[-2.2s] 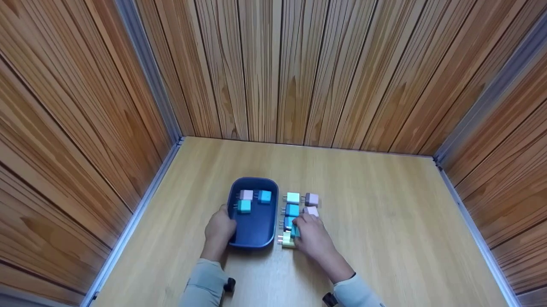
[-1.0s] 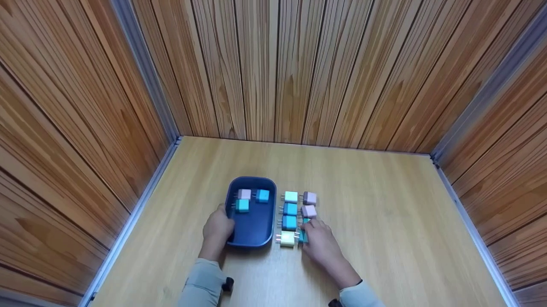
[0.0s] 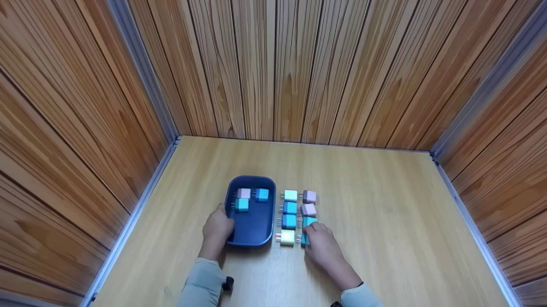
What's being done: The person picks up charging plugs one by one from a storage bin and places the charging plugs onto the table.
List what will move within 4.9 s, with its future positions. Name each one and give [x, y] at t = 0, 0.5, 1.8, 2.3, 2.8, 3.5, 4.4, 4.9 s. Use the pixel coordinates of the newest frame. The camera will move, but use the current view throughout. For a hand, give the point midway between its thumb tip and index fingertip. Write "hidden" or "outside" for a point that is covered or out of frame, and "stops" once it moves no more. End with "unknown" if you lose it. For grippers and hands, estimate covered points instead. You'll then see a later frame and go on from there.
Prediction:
right hand: [310, 236] [310, 235] [301, 234] [293, 228] [282, 223] [264, 220] [254, 218] [250, 212]

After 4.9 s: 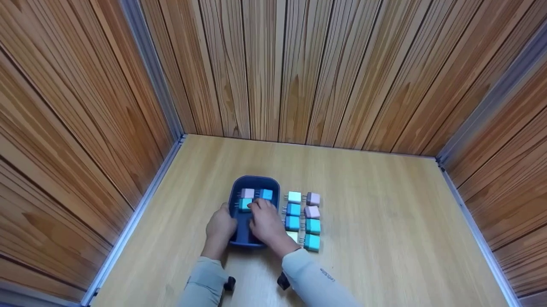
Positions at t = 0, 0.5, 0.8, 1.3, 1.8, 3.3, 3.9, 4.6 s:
teal charging plug: [244, 205] [244, 205] [244, 205] [243, 205] [242, 205] [243, 207] [246, 206] [256, 204]
right hand: [254, 212] [252, 210] [252, 208] [249, 206] [249, 207] [250, 204] [253, 204] [261, 204]

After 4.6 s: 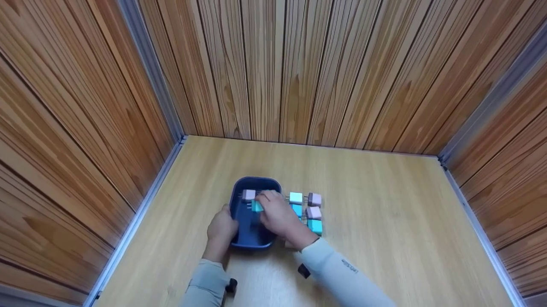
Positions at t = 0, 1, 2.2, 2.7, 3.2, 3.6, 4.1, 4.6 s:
teal charging plug: [257, 206] [283, 202] [314, 199] [320, 199] [326, 197] [329, 199] [331, 201] [332, 203]
right hand: [263, 205] [286, 203] [317, 200] [325, 199] [330, 197] [335, 199] [337, 201] [339, 202]

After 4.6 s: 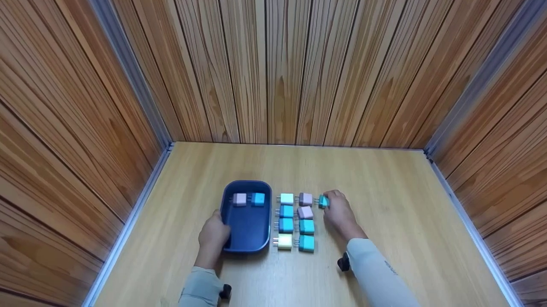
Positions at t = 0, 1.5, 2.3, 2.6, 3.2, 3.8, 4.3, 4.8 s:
right hand: [330, 200] [312, 191] [294, 192] [282, 194] [262, 203] stops

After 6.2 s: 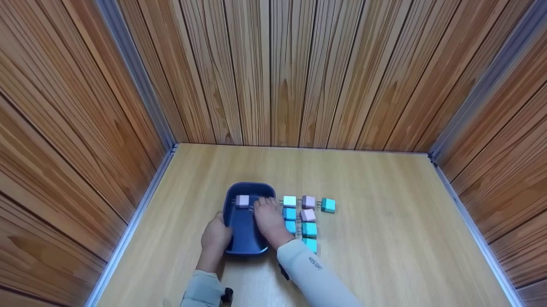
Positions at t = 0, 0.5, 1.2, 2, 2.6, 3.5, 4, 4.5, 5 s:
blue charging plug: hidden hidden [253, 217] [259, 219] [275, 219] [299, 225] [309, 225] [323, 222] [330, 222]
right hand: [262, 207] [262, 209] [257, 214] [261, 218] [278, 218] [301, 223] [311, 224] [325, 221] [333, 221]

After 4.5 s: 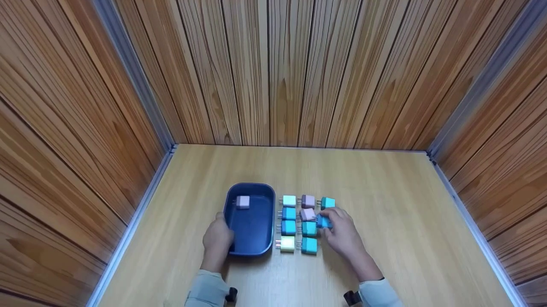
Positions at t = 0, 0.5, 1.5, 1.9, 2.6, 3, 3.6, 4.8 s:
right hand: [325, 220] [333, 220] [331, 216] [330, 216] [330, 216] [330, 217] [329, 218] [293, 203]

